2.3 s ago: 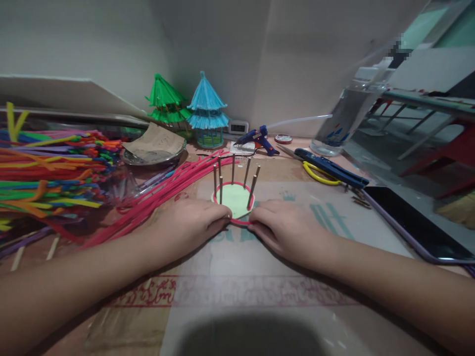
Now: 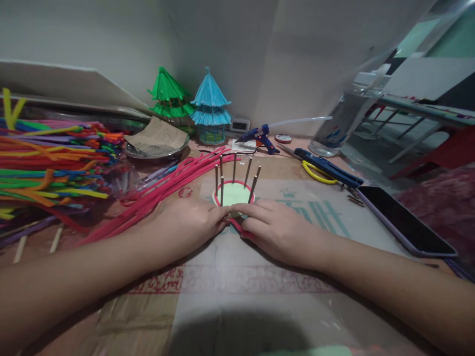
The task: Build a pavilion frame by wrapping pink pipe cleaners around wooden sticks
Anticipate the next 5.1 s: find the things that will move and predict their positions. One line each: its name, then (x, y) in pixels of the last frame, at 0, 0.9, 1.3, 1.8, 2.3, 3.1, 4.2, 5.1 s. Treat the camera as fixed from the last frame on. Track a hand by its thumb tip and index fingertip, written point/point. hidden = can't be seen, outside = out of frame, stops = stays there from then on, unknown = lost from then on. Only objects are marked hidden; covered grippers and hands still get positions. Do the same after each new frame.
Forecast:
right hand: (242, 230)/(242, 231) (246, 229)/(248, 233) (242, 234)/(243, 233) (243, 235)/(246, 233) (238, 235)/(242, 234) (242, 235)/(247, 232) (243, 235)/(251, 233) (242, 235)/(251, 235)

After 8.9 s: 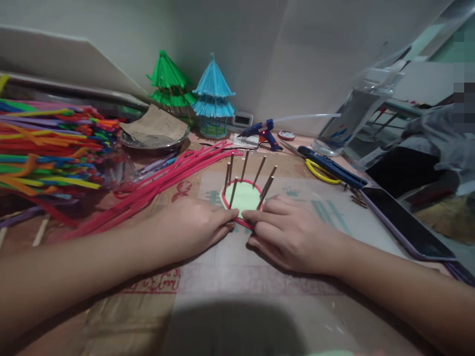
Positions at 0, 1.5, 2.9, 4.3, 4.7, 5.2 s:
left hand: (227, 224)/(234, 216) (232, 226)/(234, 221) (230, 224)/(229, 222) (232, 225)/(230, 219) (236, 209)/(220, 226) unknown
right hand: (246, 239)/(255, 239) (249, 242)/(262, 241) (251, 240)/(262, 241) (253, 237)/(261, 240) (294, 155)/(296, 162) (260, 140)/(264, 138)

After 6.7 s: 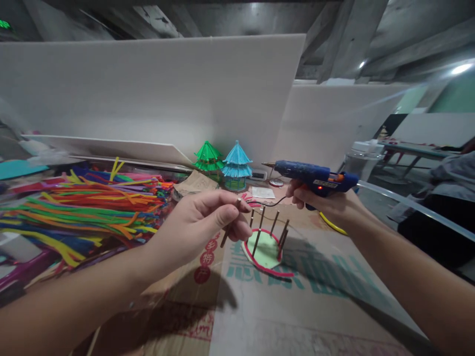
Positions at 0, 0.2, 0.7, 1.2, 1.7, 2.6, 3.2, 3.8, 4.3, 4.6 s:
short wooden stick: (230, 223) (236, 225) (231, 201) (216, 188) (219, 192) (219, 193) (216, 190) (211, 182) (224, 194) (230, 202)
blue hot glue gun: (315, 179) (315, 179) (316, 187) (311, 209) (310, 213) (308, 213) (308, 212) (313, 196) (278, 182) (273, 186)
left hand: (254, 209)/(247, 215) (254, 212)/(248, 205) (247, 199)/(242, 203) (224, 172)/(224, 192) (214, 179)/(227, 192) (215, 181)/(229, 193) (214, 176)/(226, 190) (215, 169)/(232, 178) (244, 202)/(243, 199) (239, 202)/(243, 198)
right hand: (289, 190)/(292, 188) (290, 190)/(291, 190) (296, 198)/(290, 205) (288, 230)/(287, 224) (291, 239)/(298, 231) (286, 236)/(296, 228) (289, 234)/(295, 229) (307, 211)/(293, 218) (274, 187)/(277, 188) (269, 188)/(271, 187)

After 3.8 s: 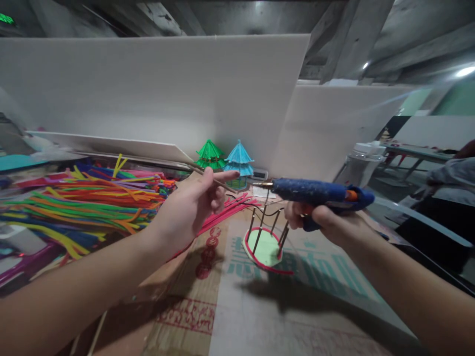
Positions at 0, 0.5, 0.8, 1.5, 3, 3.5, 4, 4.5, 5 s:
short wooden stick: (214, 180) (227, 192) (233, 200) (246, 219) (295, 247) (296, 258) (286, 256) stops
blue hot glue gun: (315, 195) (279, 182) (274, 185) (280, 186) stops
left hand: (218, 168)/(235, 176) (246, 200)/(245, 197) (241, 200)/(246, 196) (255, 218)/(255, 229) (244, 203)/(254, 202) (261, 271)/(258, 242) (260, 265)/(257, 242) stops
right hand: (309, 210)/(295, 217) (275, 186)/(278, 188) (270, 188)/(272, 186) (288, 199)/(291, 194) (296, 238)/(300, 241) (299, 251)/(298, 250) (286, 247)/(288, 249) (282, 248)/(285, 250) (279, 251)/(281, 255)

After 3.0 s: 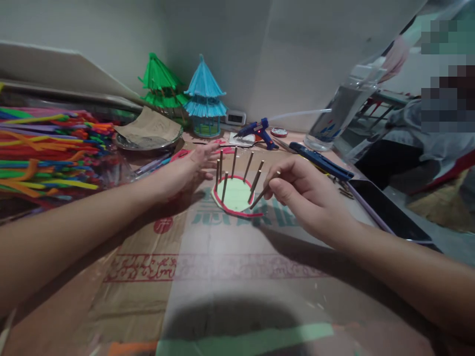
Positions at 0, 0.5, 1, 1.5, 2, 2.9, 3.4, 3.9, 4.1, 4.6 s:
short wooden stick: (264, 191) (264, 202) (254, 201) (253, 202) (252, 202) (251, 204) (251, 199) stops
left hand: (206, 145)/(224, 148) (229, 217)/(228, 190) (228, 212)/(226, 191) (228, 215)/(229, 190) (227, 213)/(228, 193) (228, 215)/(229, 193) (228, 213)/(232, 179) (227, 213)/(229, 190) (228, 213)/(229, 188) (228, 213)/(228, 192)
right hand: (267, 181)/(271, 184) (269, 194)/(268, 193) (254, 192)/(258, 194) (251, 194)/(254, 196) (247, 197)/(250, 201) (247, 199)/(248, 203) (261, 198)/(251, 183) (261, 203)/(245, 186) (260, 202)/(244, 187) (252, 201)/(250, 182)

